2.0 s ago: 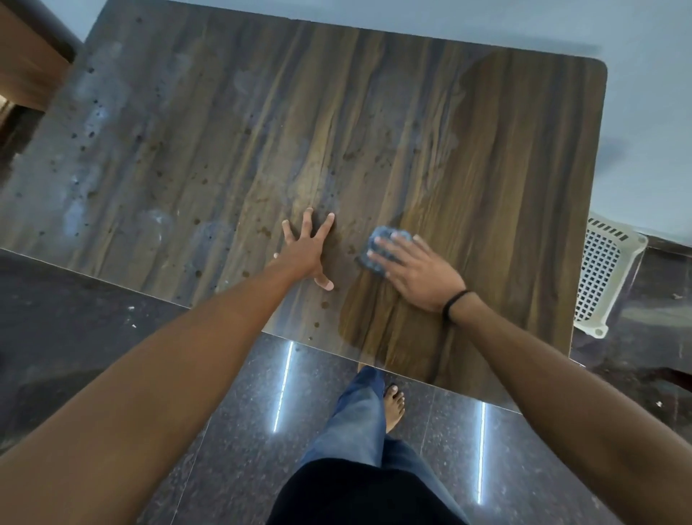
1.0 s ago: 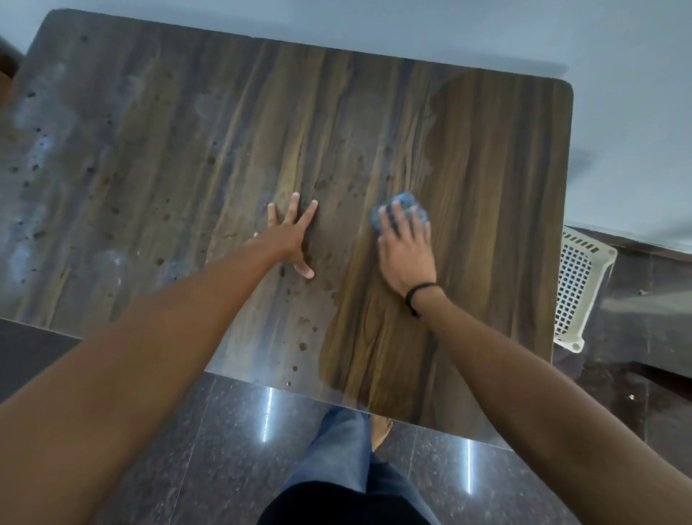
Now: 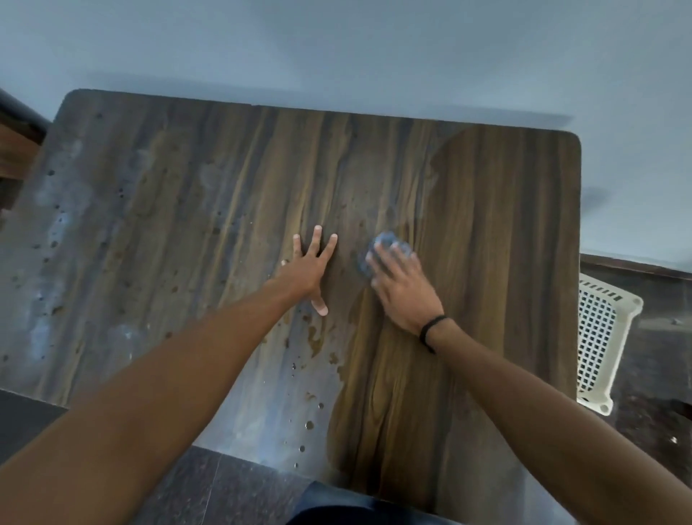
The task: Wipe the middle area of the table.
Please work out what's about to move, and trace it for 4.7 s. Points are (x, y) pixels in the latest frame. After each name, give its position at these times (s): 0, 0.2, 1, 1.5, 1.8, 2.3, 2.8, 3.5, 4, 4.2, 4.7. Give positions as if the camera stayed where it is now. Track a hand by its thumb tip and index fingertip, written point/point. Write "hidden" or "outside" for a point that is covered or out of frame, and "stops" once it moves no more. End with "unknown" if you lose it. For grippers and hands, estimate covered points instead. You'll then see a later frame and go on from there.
blue checkered cloth: (385, 254) (418, 227) (440, 191) (417, 172) (451, 150) (409, 154) (449, 132) (427, 124) (382, 157) (436, 136) (376, 132)
left hand: (322, 318)/(331, 238) (324, 318)/(331, 238) (332, 293)/(331, 217) (331, 276)/(334, 200) stops
right hand: (378, 280)/(374, 255) (409, 250)/(407, 226) (424, 210)/(428, 186) (405, 193)/(408, 169) (433, 165)/(441, 145) (403, 174)/(400, 152) (436, 150)/(439, 130) (414, 139)/(421, 118) (379, 177)/(371, 154) (420, 153)/(429, 131) (370, 148)/(366, 127)

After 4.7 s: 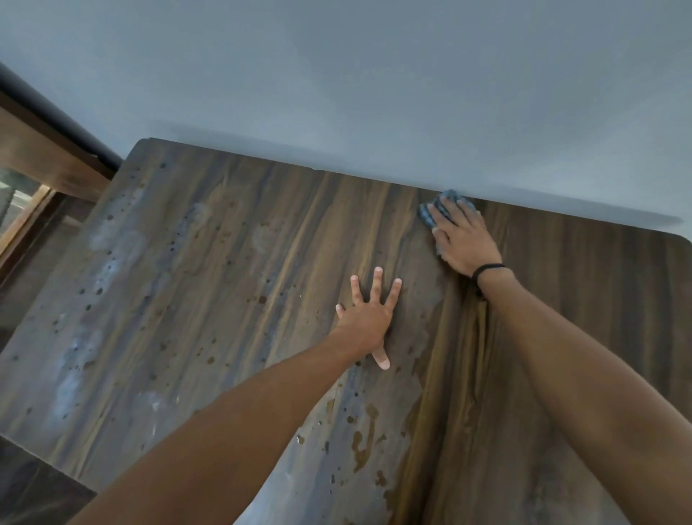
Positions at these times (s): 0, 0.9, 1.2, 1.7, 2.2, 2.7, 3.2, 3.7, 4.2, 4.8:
blue checkered cloth: (448, 211) (421, 203) (427, 221) (475, 251) (458, 299) (414, 331) (470, 382) (391, 446) (417, 429) (357, 496)
left hand: (381, 368)/(392, 280) (383, 368)/(393, 280) (383, 368)/(394, 280) (382, 370)/(393, 281) (369, 369)/(364, 285) (332, 381)/(339, 296) (331, 435)/(336, 342) (318, 459)/(326, 358) stops
right hand: (439, 228)/(436, 204) (413, 218)/(410, 194) (427, 238)/(419, 214) (454, 269)/(461, 243) (450, 321)/(449, 291) (405, 360)/(402, 328) (448, 405)/(454, 371) (390, 480)/(375, 444) (406, 455)/(403, 418) outside/(345, 493)

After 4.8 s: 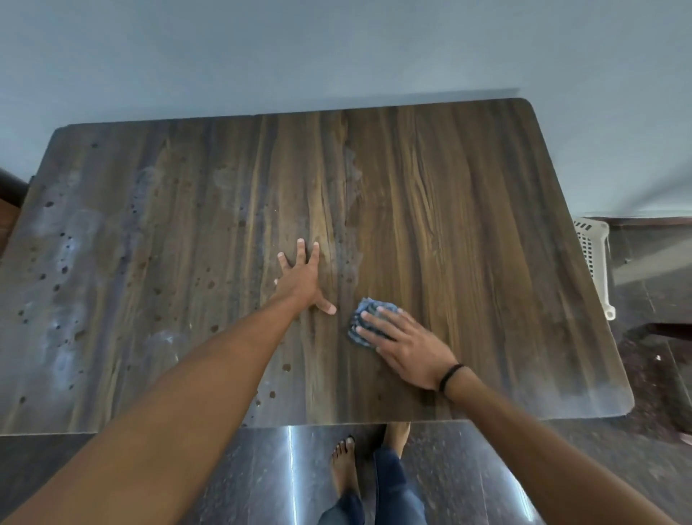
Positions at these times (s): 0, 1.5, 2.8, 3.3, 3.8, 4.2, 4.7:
blue checkered cloth: (373, 322) (417, 344) (380, 285) (360, 271) (353, 249) (355, 218) (329, 301)
left hand: (333, 315)/(314, 245) (316, 383)/(303, 302) (296, 361)/(281, 287) (285, 334)/(272, 261) (285, 333)/(272, 260) (287, 281)/(281, 212) (287, 280)/(286, 213)
right hand: (383, 345)/(363, 324) (412, 370)/(406, 339) (368, 310)/(363, 281) (356, 297)/(346, 271) (351, 276)/(340, 252) (353, 240)/(343, 219) (344, 320)/(317, 306)

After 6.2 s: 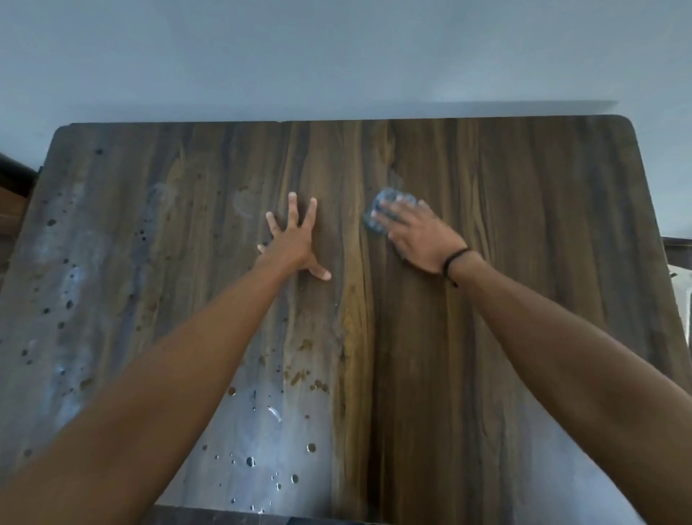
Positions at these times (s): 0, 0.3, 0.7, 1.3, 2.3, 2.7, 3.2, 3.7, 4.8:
blue checkered cloth: (390, 211) (372, 253) (375, 197) (364, 171) (371, 222) (391, 153) (367, 189) (362, 201) (351, 143)
left hand: (326, 285)/(315, 204) (325, 277)/(309, 197) (325, 275)/(310, 195) (326, 274)/(311, 193) (326, 274)/(310, 192) (324, 275)/(309, 195) (325, 272)/(309, 191) (323, 271)/(309, 192) (311, 269)/(310, 192)
right hand: (394, 234)/(377, 212) (383, 277)/(361, 260) (379, 221)/(363, 201) (373, 187)/(354, 174) (375, 250)/(360, 225) (381, 173)/(376, 149) (361, 213)/(352, 186) (359, 226)/(349, 200) (349, 164)/(340, 141)

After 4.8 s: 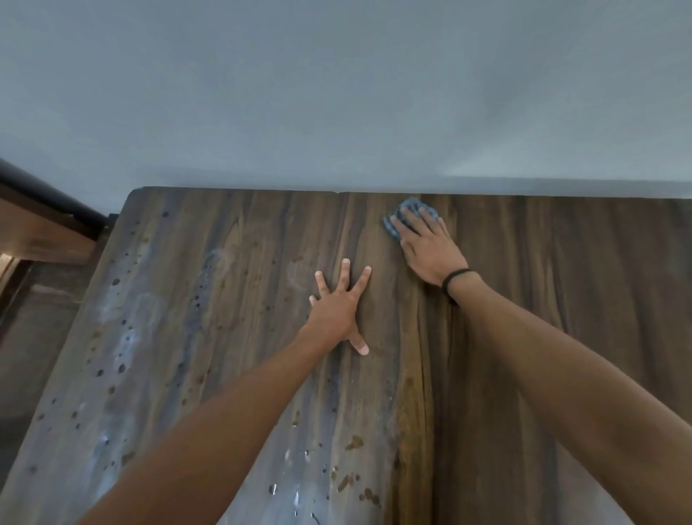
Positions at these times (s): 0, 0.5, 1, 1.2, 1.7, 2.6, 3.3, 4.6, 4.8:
blue checkered cloth: (411, 221) (403, 264) (395, 323) (411, 298) (376, 427) outside outside (350, 499) outside
left hand: (364, 355)/(367, 270) (365, 355)/(356, 267) (324, 392)/(328, 300) (320, 394)/(328, 301) (312, 462)/(315, 357) outside/(289, 455) outside/(288, 455) outside/(271, 439) outside/(270, 438)
right hand: (408, 242)/(399, 217) (403, 290)/(389, 266) (406, 347)/(386, 324) (405, 325)/(397, 296) (379, 460)/(361, 427) outside outside outside/(331, 494) outside

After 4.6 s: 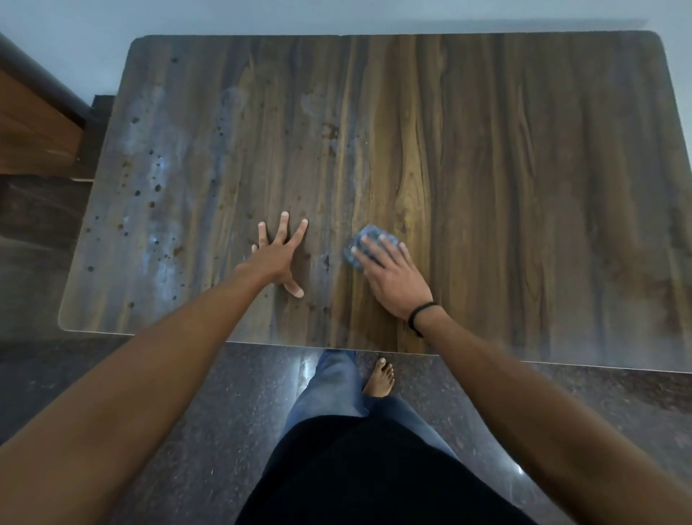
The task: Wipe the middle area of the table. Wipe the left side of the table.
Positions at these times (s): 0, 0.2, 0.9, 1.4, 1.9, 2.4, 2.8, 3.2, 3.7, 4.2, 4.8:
blue checkered cloth: (371, 248) (353, 278) (370, 233) (370, 207) (364, 202) (357, 230) (355, 201) (367, 145) (385, 110) (377, 100) (361, 99)
left hand: (299, 300)/(303, 223) (298, 300)/(302, 223) (298, 298)/(302, 223) (298, 299)/(302, 222) (299, 298)/(302, 217) (314, 236)/(313, 166) (312, 236)/(313, 164) (313, 219)/(311, 152) (310, 188)/(305, 118) (310, 187)/(304, 120) (324, 145)/(311, 86)
right hand: (370, 272)/(356, 247) (356, 306)/(337, 283) (370, 256)/(356, 234) (373, 231)/(356, 209) (368, 222)/(350, 203) (364, 249)/(346, 235) (359, 224)/(343, 205) (363, 170)/(355, 146) (377, 132)/(373, 110) (370, 123)/(365, 101) (358, 120)/(349, 99)

